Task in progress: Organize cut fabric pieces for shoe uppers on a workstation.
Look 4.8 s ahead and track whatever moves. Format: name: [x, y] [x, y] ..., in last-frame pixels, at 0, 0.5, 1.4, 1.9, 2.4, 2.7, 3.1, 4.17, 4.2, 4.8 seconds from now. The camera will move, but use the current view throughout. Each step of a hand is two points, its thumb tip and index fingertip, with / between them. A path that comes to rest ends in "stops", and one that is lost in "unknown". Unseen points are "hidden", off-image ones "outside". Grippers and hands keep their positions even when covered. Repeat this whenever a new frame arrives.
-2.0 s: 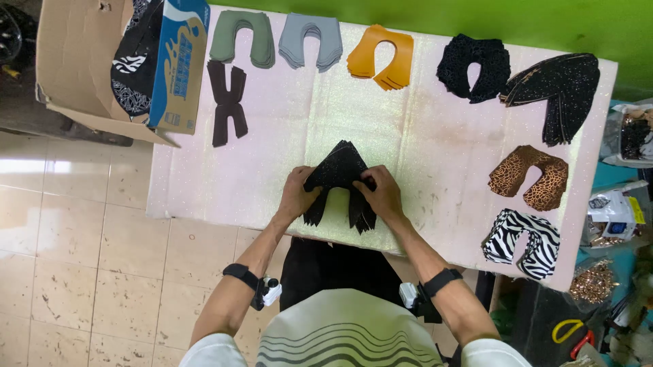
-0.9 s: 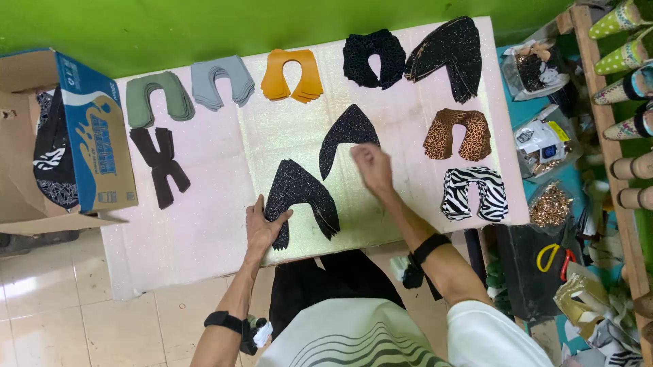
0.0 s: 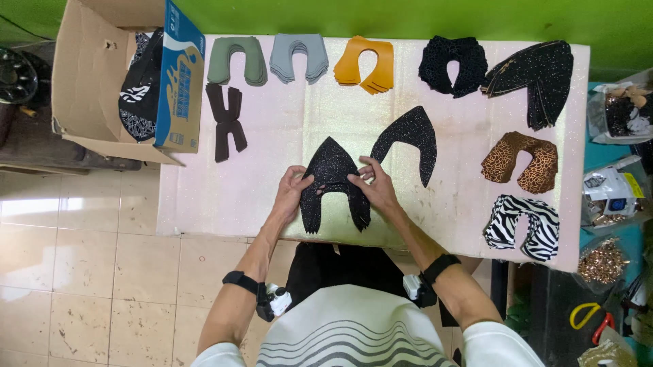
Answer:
black glitter shoe upper piece: [333, 163] [358, 138] [354, 133] [393, 153] [428, 128] [422, 130] [422, 130] hidden hidden hidden
black glitter shoe upper piece: hidden hidden hidden hidden [342, 175] [336, 176] [336, 155] [424, 120] [424, 124] [423, 129]
left hand: [313, 177]/[307, 171] [328, 155]/[335, 146] [348, 131]/[351, 140] [380, 171]/[383, 167] [333, 190]/[317, 166] [323, 189]/[315, 174] [323, 166]/[317, 149] [314, 186]/[310, 174] [313, 189]/[309, 177] [320, 193]/[315, 184]
right hand: [349, 176]/[356, 164] [381, 156]/[381, 143] [430, 227]/[422, 219] [411, 162]/[406, 157] [425, 149]/[435, 141] [359, 195]/[364, 182] [362, 177]/[366, 168] [431, 144]/[444, 135] [432, 143]/[452, 133] [350, 197]/[360, 177]

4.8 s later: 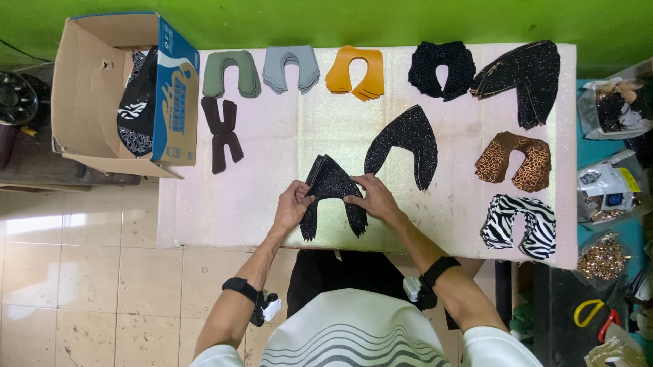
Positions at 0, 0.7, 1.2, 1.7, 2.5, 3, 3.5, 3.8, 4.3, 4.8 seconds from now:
black glitter shoe upper piece: [331, 179] [334, 174] [363, 156] [411, 126] [421, 130] hidden hidden hidden hidden hidden
black glitter shoe upper piece: hidden hidden hidden [334, 181] [368, 156] [426, 135] [416, 141] [414, 146] [415, 135] [409, 136]
left hand: [314, 199]/[308, 190] [308, 171]/[330, 184] [318, 176]/[330, 177] [309, 197]/[316, 191] [351, 174]/[349, 161] [405, 146]/[404, 132] [406, 157]/[396, 124] [406, 165]/[393, 141] [382, 152]/[371, 136] [315, 192]/[305, 176]
right hand: [343, 201]/[353, 181] [358, 181]/[354, 170] [386, 161]/[380, 159] [437, 141]/[430, 136] [387, 173]/[392, 164] [449, 151]/[453, 144] [426, 162]/[447, 145] [423, 164]/[447, 140] [408, 161]/[422, 143] [341, 193]/[345, 176]

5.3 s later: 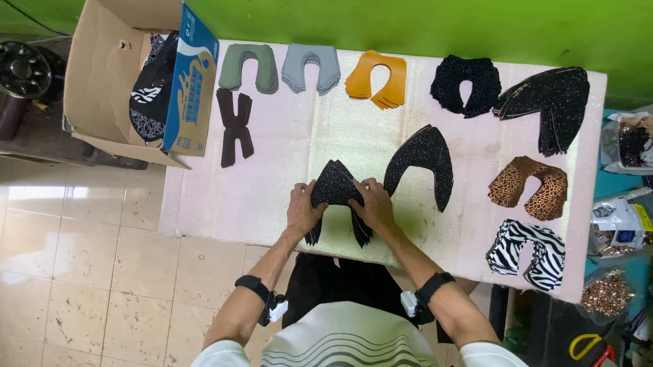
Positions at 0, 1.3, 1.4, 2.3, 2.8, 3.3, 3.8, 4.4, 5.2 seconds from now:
black glitter shoe upper piece: [335, 182] [400, 153] [420, 151] [433, 152] [433, 152] hidden hidden hidden hidden
black glitter shoe upper piece: hidden hidden hidden [339, 185] [351, 168] [435, 148] stops
black glitter shoe upper piece: hidden hidden hidden hidden hidden [353, 193] [353, 193] [338, 187] [372, 165]
left hand: [327, 206]/[313, 181] [371, 179]/[373, 172] [384, 183]/[387, 170] [328, 205]/[322, 182] [336, 191]/[334, 181] [358, 179]/[359, 166] [335, 204]/[323, 178] [328, 208]/[317, 181] [355, 183]/[350, 176]
right hand: [349, 202]/[356, 180] [417, 173]/[422, 155] [434, 171]/[441, 153] [353, 206]/[361, 185] [373, 184]/[372, 173] [450, 179]/[448, 166] [403, 183]/[406, 174] [352, 208]/[360, 185] [383, 184]/[387, 175]

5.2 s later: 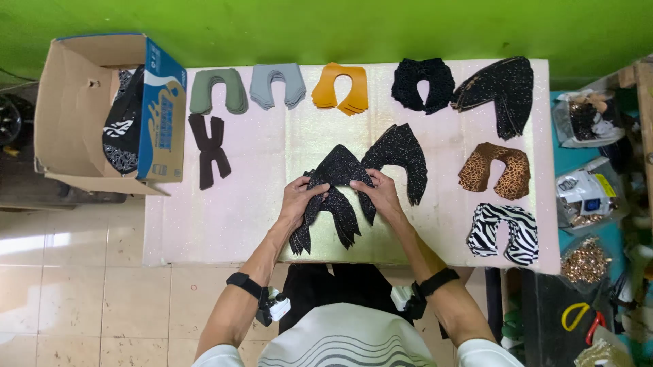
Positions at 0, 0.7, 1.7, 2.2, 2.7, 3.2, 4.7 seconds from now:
black glitter shoe upper piece: [340, 167] [398, 146] [398, 146] [398, 146] hidden hidden hidden
black glitter shoe upper piece: hidden [320, 194] [314, 194] [341, 164] [400, 146] stops
left hand: [326, 187]/[321, 181] [313, 211]/[297, 188] [315, 207]/[293, 187] [324, 188]/[313, 167] [316, 215]/[299, 187] [318, 201]/[312, 193] [304, 201]/[299, 198]
right hand: [353, 184]/[357, 175] [380, 174]/[384, 165] [330, 199]/[334, 198] [358, 178]/[364, 160] [414, 161]/[436, 148] [346, 191]/[350, 177] [341, 192]/[349, 175]

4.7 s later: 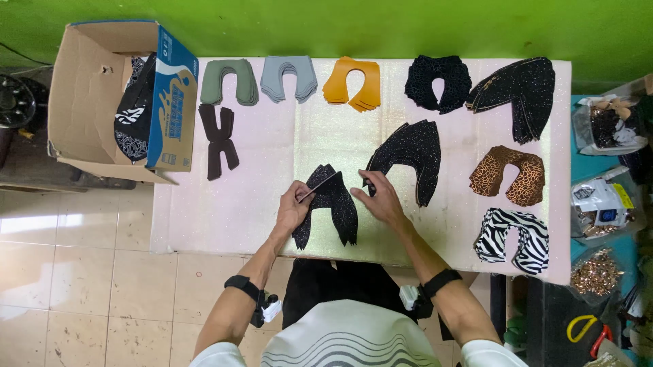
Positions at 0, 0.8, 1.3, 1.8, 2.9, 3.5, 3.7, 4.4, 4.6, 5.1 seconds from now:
black glitter shoe upper piece: [328, 188] [417, 131] [412, 148] [409, 144] hidden hidden hidden hidden hidden hidden
black glitter shoe upper piece: hidden [330, 190] [330, 190] [328, 188] [412, 146] [413, 147] [413, 147] hidden hidden hidden
black glitter shoe upper piece: hidden hidden hidden hidden [328, 189] [328, 190] [333, 178] [418, 147] stops
left hand: [314, 196]/[309, 191] [313, 199]/[312, 191] [314, 210]/[304, 193] [313, 209]/[301, 193] [316, 211]/[304, 191] [315, 203]/[310, 202] [315, 191]/[310, 182] [318, 216]/[305, 194] [316, 215]/[305, 195] [319, 197]/[323, 187]
right hand: [352, 189]/[361, 172] [431, 153]/[433, 147] [418, 179]/[444, 148] [395, 173]/[412, 148] [432, 156]/[453, 142] [353, 197]/[360, 180] [346, 191]/[347, 188] [438, 159]/[458, 145] [421, 165]/[435, 152] [351, 189]/[363, 171]

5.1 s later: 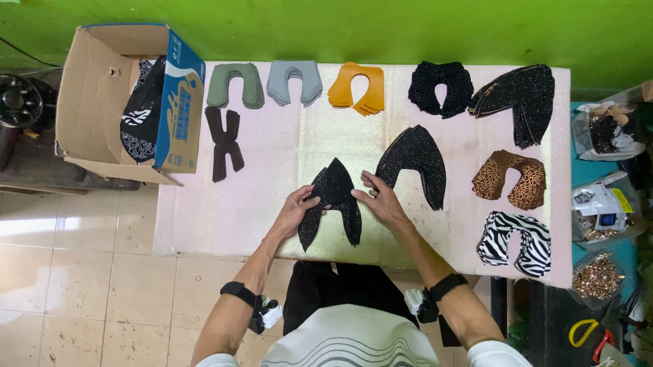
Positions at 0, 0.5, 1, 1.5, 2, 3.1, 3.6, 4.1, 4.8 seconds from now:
black glitter shoe upper piece: [334, 183] [369, 162] [414, 150] [414, 150] [414, 150] hidden hidden hidden hidden
black glitter shoe upper piece: hidden hidden [329, 192] [332, 189] [349, 163] [416, 153] hidden hidden hidden
black glitter shoe upper piece: hidden hidden hidden hidden hidden [335, 178] [401, 141] [414, 152] [419, 149]
black glitter shoe upper piece: hidden hidden hidden hidden hidden hidden [327, 193] [327, 193] [359, 174]
left hand: [319, 198]/[322, 190] [321, 192]/[323, 184] [316, 217]/[304, 194] [310, 195]/[307, 192] [313, 192]/[312, 188] [318, 191]/[314, 184] [315, 215]/[300, 192] [307, 206]/[303, 197] [340, 181]/[344, 180]
right hand: [350, 191]/[362, 174] [384, 172]/[382, 165] [438, 163]/[455, 152] [371, 178]/[373, 167] [363, 175]/[362, 171] [357, 184]/[358, 173] [415, 159]/[418, 149] [425, 163]/[441, 152] [377, 184]/[382, 171]

